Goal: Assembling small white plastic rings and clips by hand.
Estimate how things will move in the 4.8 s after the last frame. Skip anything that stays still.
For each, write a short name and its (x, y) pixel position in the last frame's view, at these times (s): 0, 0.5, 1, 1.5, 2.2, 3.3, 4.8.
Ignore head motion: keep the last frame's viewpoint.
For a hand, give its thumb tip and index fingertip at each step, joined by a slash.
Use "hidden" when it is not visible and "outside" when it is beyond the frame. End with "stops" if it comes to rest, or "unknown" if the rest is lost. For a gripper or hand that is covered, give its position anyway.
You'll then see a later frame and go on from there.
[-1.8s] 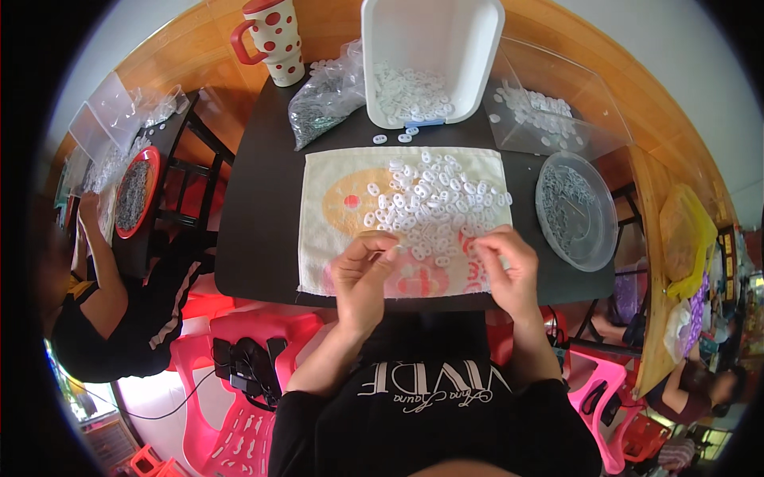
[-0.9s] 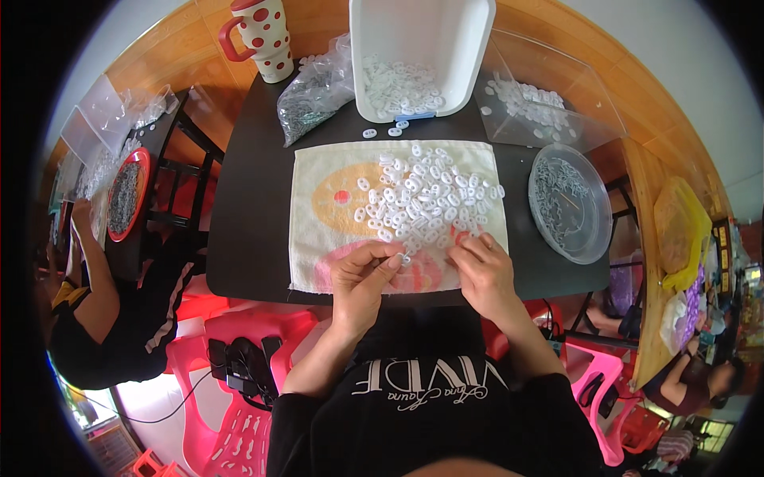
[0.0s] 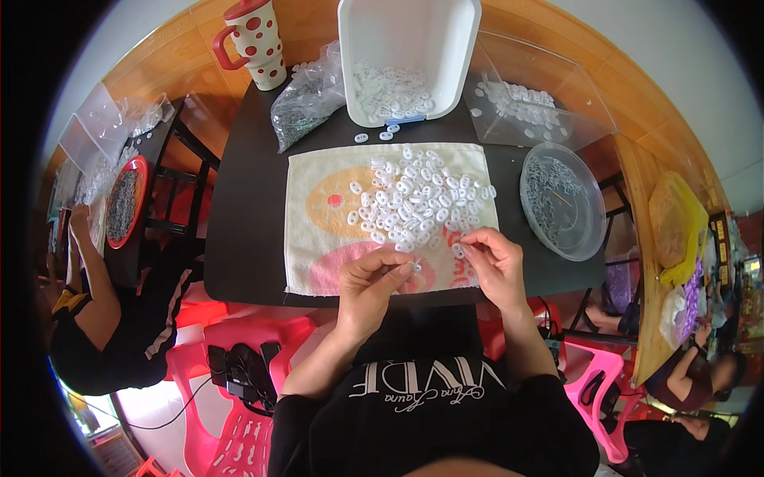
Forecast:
small white plastic ring: (417, 266) (414, 268) (431, 276) (431, 273) hidden hidden hidden
white oval plastic clip: (458, 250) (461, 255) (438, 260) (432, 265) (431, 270) hidden (442, 253)
left hand: (406, 269)/(410, 258) (405, 270)/(410, 257) (420, 279)/(425, 254) (419, 278)/(422, 256) (420, 280)/(422, 256) (405, 276)/(418, 254) (396, 294)/(411, 276)
right hand: (463, 249)/(464, 242) (466, 261)/(461, 247) (446, 264)/(436, 250) (440, 269)/(428, 257) (438, 277)/(429, 258) (435, 276)/(422, 264) (467, 256)/(461, 257)

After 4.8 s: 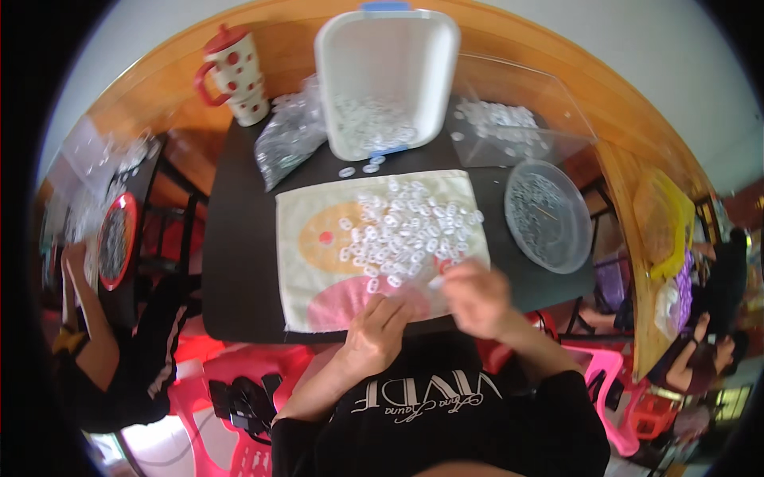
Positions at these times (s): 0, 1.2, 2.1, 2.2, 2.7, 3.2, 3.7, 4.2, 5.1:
small white plastic ring: hidden hidden (405, 272) (404, 273) (408, 277) (409, 279) (414, 286) (365, 266) (380, 282)
left hand: (394, 323)/(408, 306) (381, 277)/(389, 262) (396, 277)/(402, 263) (398, 281)/(403, 266) (401, 284)/(405, 270) (403, 286)/(407, 272) (406, 289)/(414, 283) (361, 276)/(361, 256) (370, 284)/(373, 275)
right hand: (461, 282)/(456, 284) (420, 296)/(411, 288) (416, 278)/(414, 272) (419, 277)/(418, 270) (427, 278)/(425, 270) (429, 280)/(424, 275) (432, 292)/(423, 287) (452, 268)/(450, 258) (415, 287)/(405, 277)

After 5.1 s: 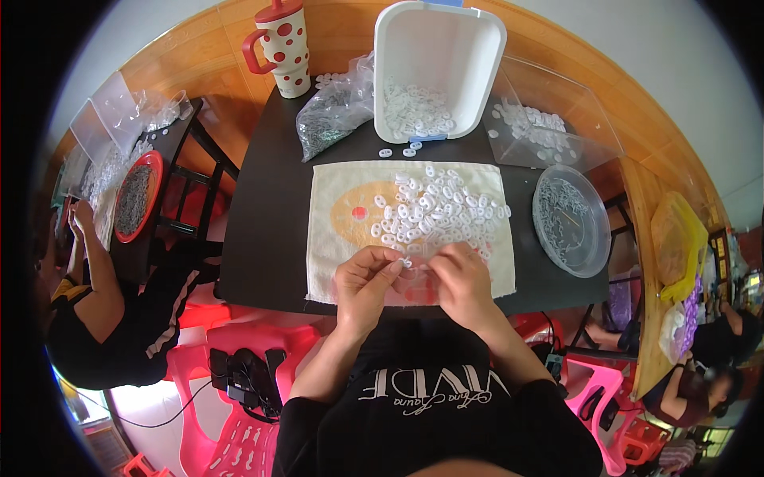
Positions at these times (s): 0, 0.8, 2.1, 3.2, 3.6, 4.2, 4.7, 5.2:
small white plastic ring: (406, 262) (440, 272) hidden hidden hidden hidden hidden hidden
white oval plastic clip: hidden (446, 262) (435, 278) hidden hidden hidden (578, 112) hidden
left hand: (395, 263)/(399, 255) (429, 275)/(436, 256) (422, 284)/(435, 266) (409, 297)/(421, 288) (408, 297)/(418, 290) (411, 289)/(423, 280) (424, 290)/(431, 280) (403, 282)/(409, 267)
right hand: (438, 272)/(430, 261) (455, 265)/(452, 257) (448, 278)/(443, 274) (439, 307)/(433, 295) (439, 307)/(436, 296) (443, 292)/(437, 289) (583, 127)/(582, 126) (448, 259)/(434, 249)

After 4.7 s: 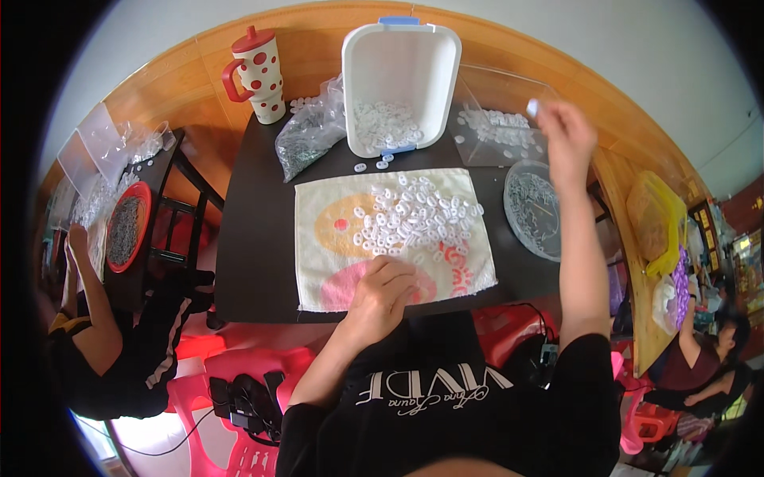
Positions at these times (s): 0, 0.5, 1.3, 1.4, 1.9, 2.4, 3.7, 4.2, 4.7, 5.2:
left hand: (409, 290)/(414, 280) (388, 285)/(392, 270) (391, 281)/(396, 266) (398, 277)/(403, 262) (410, 263)/(414, 265) (417, 277)/(414, 267) (417, 279)/(419, 266) (410, 281)/(412, 267) (410, 280)/(413, 270) (408, 277)/(410, 265)
right hand: (538, 121)/(537, 120) (428, 260)/(414, 251) (431, 251)/(423, 247) (431, 254)/(427, 248) (503, 230)/(505, 226) (542, 224)/(539, 219) (436, 267)/(432, 265) (422, 273)/(428, 273) (421, 275)/(428, 277) (424, 265)/(418, 258)

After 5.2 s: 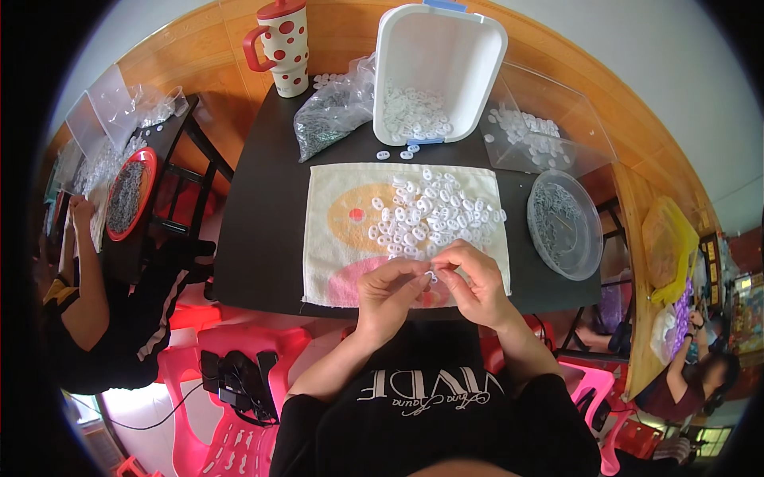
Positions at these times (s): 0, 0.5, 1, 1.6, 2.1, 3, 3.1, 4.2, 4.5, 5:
small white plastic ring: (431, 275) (407, 261) (409, 266) (410, 268) (388, 256) (399, 261) (399, 261) (437, 280) stops
left hand: (423, 280)/(426, 267) (400, 269)/(404, 253) (399, 271)/(404, 258) (401, 272)/(407, 259) (380, 263)/(378, 247) (391, 268)/(391, 253) (390, 268)/(391, 253) (427, 284)/(435, 267) (434, 286)/(441, 263) (430, 285)/(439, 262)
right hand: (442, 270)/(437, 262) (469, 251)/(469, 239) (435, 279)/(436, 269) (436, 283)/(430, 274) (416, 282)/(410, 271) (475, 277)/(475, 264) (479, 277)/(479, 265) (462, 261)/(455, 251) (457, 263)/(454, 252) (456, 265)/(455, 260)

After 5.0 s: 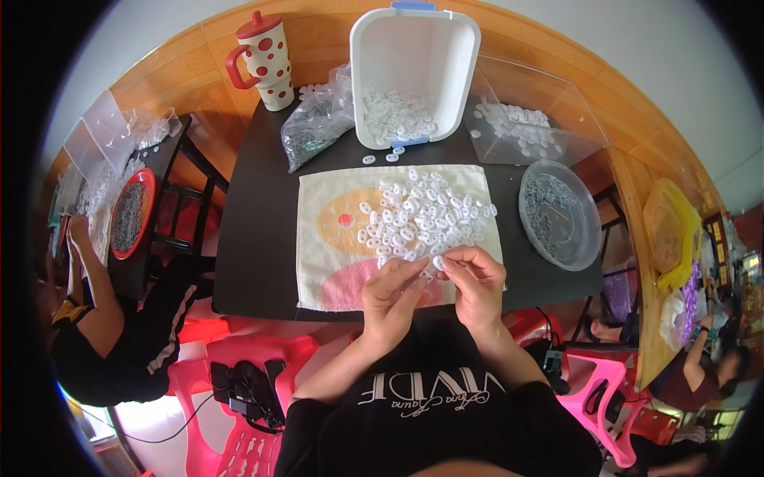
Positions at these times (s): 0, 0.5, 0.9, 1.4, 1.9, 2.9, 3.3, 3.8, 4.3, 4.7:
white oval plastic clip: (438, 262) (436, 263) (434, 263) (427, 269) (423, 277) (414, 274) (419, 275) (420, 279) stops
left hand: (422, 284)/(428, 260) (422, 286)/(428, 262) (421, 285)/(426, 263) (421, 283)/(422, 261) (413, 284)/(419, 264) (411, 282)/(413, 268) (413, 284)/(417, 272) (416, 288)/(420, 275) (420, 290)/(425, 277) (425, 292)/(426, 278)
right hand: (447, 262)/(445, 257) (442, 265)/(442, 262) (441, 265)/(441, 262) (435, 271)/(434, 267) (431, 274)/(430, 273) (428, 283)/(424, 265) (432, 282)/(432, 266) (435, 283)/(435, 269) (438, 286)/(443, 274) (439, 284)/(444, 278)

